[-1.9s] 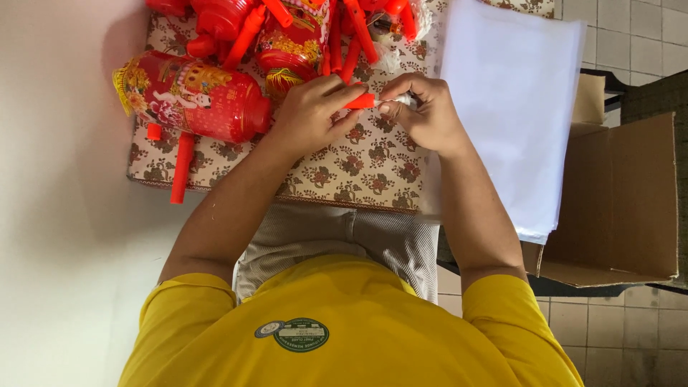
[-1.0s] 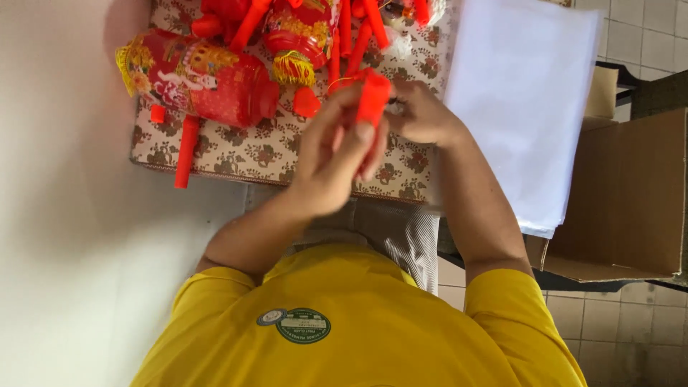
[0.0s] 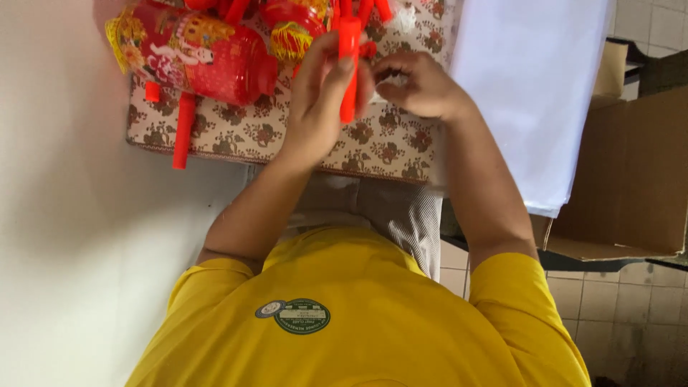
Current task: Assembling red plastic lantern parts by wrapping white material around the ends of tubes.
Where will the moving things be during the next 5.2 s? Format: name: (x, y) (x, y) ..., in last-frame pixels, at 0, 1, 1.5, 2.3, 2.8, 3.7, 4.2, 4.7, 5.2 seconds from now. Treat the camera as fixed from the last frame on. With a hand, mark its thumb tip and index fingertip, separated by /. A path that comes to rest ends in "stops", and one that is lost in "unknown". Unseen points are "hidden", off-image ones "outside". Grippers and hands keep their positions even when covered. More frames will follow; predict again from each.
red plastic tube: (349, 69) (406, 100) (395, 110) (393, 125) (392, 130) stops
small red plastic connector tip: (368, 49) (362, 54) (364, 69) (356, 128) stops
left hand: (347, 62)/(367, 46) (357, 60)/(366, 35) (361, 77)/(370, 62) (356, 136)/(362, 118) stops
right hand: (379, 85)/(366, 81) (395, 114)/(394, 118) (388, 119)/(381, 103) (385, 130)/(388, 118) (381, 131)/(383, 120) (379, 136)/(386, 126) stops

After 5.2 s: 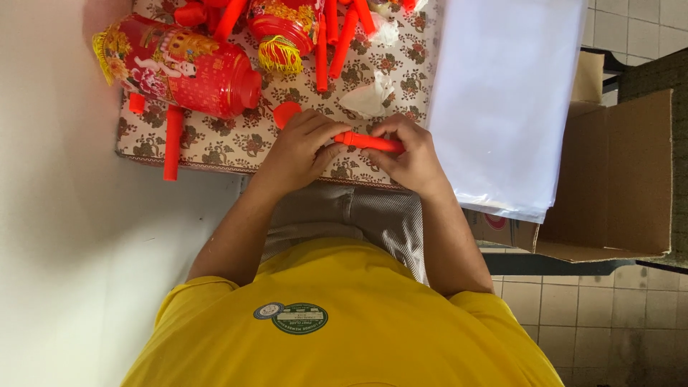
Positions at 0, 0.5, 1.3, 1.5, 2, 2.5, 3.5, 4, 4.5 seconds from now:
red plastic tube: (380, 144) (379, 144) (379, 149) (377, 140) (358, 98) (371, 113) (344, 129) (344, 130) (344, 123)
white tissue: (368, 96) (368, 96) (368, 96) (368, 96) (362, 107) (401, 119) (356, 129) (353, 131) (357, 126)
small red plastic connector tip: (344, 138) (344, 139) (345, 145) (341, 137) (308, 117) (336, 115) hidden hidden (330, 122)
left hand: (345, 145)/(350, 129) (347, 147)/(351, 132) (347, 153)/(350, 138) (347, 145)/(351, 127) (318, 123)/(318, 100) (339, 121)/(345, 103) (335, 124)/(348, 121) (346, 132)/(350, 120) (339, 128)/(337, 110)
right hand: (364, 149)/(370, 133) (362, 151)/(368, 135) (364, 153)/(369, 147) (380, 140)/(375, 125) (363, 113)/(366, 107) (411, 120)/(406, 106) (360, 128)/(358, 118) (358, 132)/(356, 123) (365, 130)/(357, 120)

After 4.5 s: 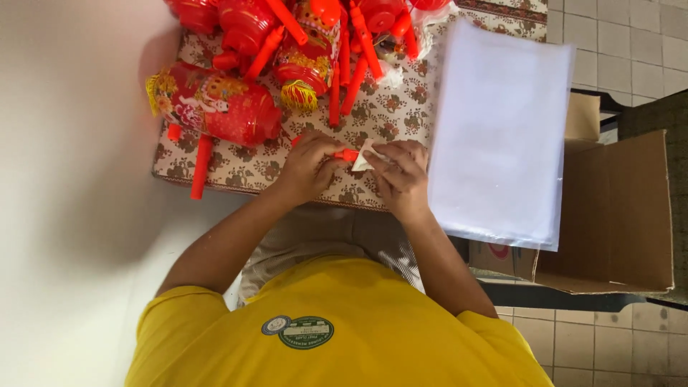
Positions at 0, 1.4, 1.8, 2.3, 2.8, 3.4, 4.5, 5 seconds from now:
red plastic tube: (353, 156) (352, 152) (351, 154) (361, 103) (408, 77) (404, 71) (405, 68) (384, 50)
white tissue: (363, 159) (366, 155) (361, 158) (374, 111) (387, 71) (386, 64) (384, 64) (402, 54)
small red plastic connector tip: (340, 155) (334, 148) (337, 153) (343, 103) hidden hidden hidden (352, 49)
left hand: (348, 161)/(346, 145) (343, 152)/(338, 145) (345, 158)/(342, 149) (356, 108)/(355, 101) (368, 61)/(373, 59) (367, 57)/(367, 61) (375, 64)/(370, 59) (364, 43)/(356, 53)
right hand: (371, 162)/(363, 154) (367, 157)/(368, 145) (365, 159)/(365, 149) (377, 116)/(376, 100) (381, 76)/(389, 61) (389, 66)/(388, 61) (382, 65)/(380, 56) (405, 53)/(404, 46)

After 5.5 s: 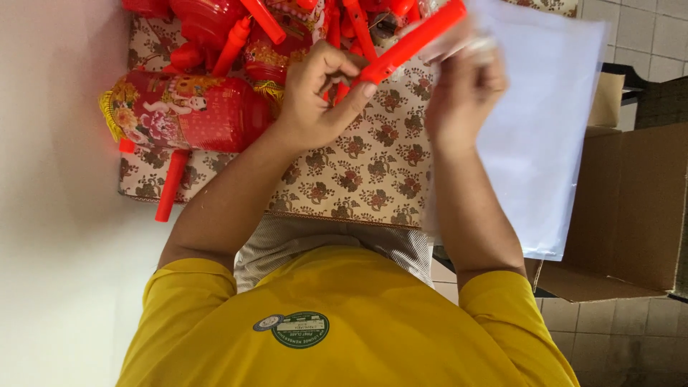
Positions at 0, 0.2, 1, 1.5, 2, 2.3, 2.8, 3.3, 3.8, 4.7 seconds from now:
red plastic tube: (417, 39) (395, 67) (387, 48) (396, 62) (399, 72) (402, 77) (421, 74) (409, 75) (405, 80) (415, 62)
white tissue: (457, 45) (380, 68) (386, 83) (385, 89) (413, 78) (420, 77) (433, 82) (459, 67) (457, 65) (420, 83)
small red plastic connector tip: (361, 82) hidden hidden hidden hidden hidden (356, 102) (354, 106) (350, 107) (350, 100)
left hand: (373, 85)/(363, 77) (378, 98)/(374, 81) (353, 86)/(366, 54) (363, 99)/(375, 67) (360, 94)/(369, 87) (361, 98)/(367, 91) (374, 105)/(374, 86) (373, 109)/(368, 95) (370, 108)/(367, 101) (367, 100)/(368, 94)
right hand: (456, 50)/(450, 64) (409, 87)/(388, 96) (392, 92)/(378, 84) (382, 92)/(386, 72) (398, 85)/(403, 79) (409, 82)/(406, 79) (403, 86)/(396, 88) (436, 68)/(422, 79) (440, 62)/(423, 75) (397, 80)/(392, 95)

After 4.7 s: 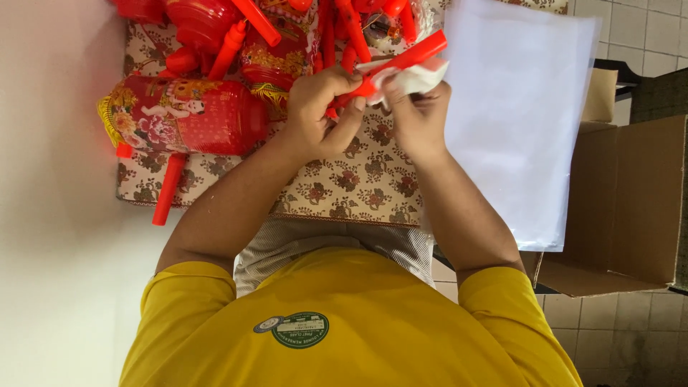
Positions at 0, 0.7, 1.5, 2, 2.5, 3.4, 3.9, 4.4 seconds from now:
red plastic tube: (406, 59) (398, 83) (384, 46) (401, 53) (401, 55) (411, 42) (386, 68) (376, 74)
white tissue: (413, 80) (440, 69) (407, 71) (385, 87) (399, 68) (381, 55) (365, 72) (349, 88)
small red plastic connector tip: (344, 98) (347, 108) (325, 82) (344, 87) (343, 92) hidden hidden hidden
left hand: (361, 98)/(362, 92) (363, 106)/(361, 105) (338, 78)/(336, 70) (355, 90)/(356, 79) (357, 92)/(357, 78) (359, 82)/(370, 51) (343, 89)/(376, 61) (335, 74)/(379, 66)
right hand: (389, 78)/(385, 92) (432, 68)/(395, 88) (420, 67)/(412, 64) (387, 91)/(377, 74) (393, 76)/(397, 58) (381, 85)/(382, 72) (350, 114)/(347, 108) (353, 111)/(348, 100)

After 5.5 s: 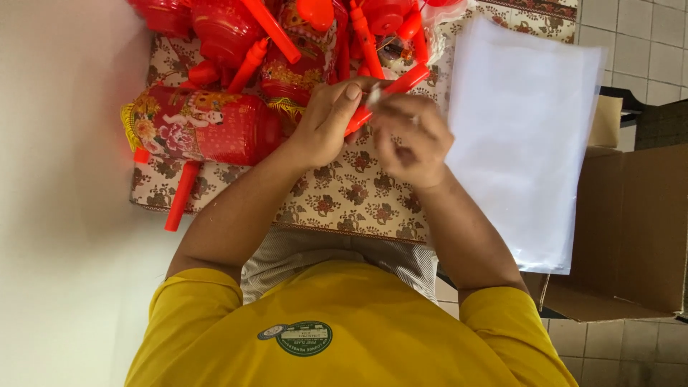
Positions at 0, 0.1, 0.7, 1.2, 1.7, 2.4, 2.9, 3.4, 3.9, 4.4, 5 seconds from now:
red plastic tube: (393, 91) (385, 97) (392, 93) (390, 92) (389, 93) (386, 95) (386, 99) (383, 101) (394, 97) (388, 100) (386, 100)
white tissue: (374, 97) (400, 79) (383, 92) (377, 96) (368, 102) (400, 76) (405, 77) (391, 86) (387, 93) (408, 77) (387, 91)
right hand: (387, 117)/(371, 111) (405, 103)/(393, 93) (390, 113)/(376, 105) (384, 115)/(372, 109) (381, 118)/(368, 111) (408, 97)/(396, 87) (409, 99)/(398, 86) (400, 104)/(388, 95) (395, 114)/(383, 104) (411, 101)/(400, 89) (399, 109)/(384, 100)

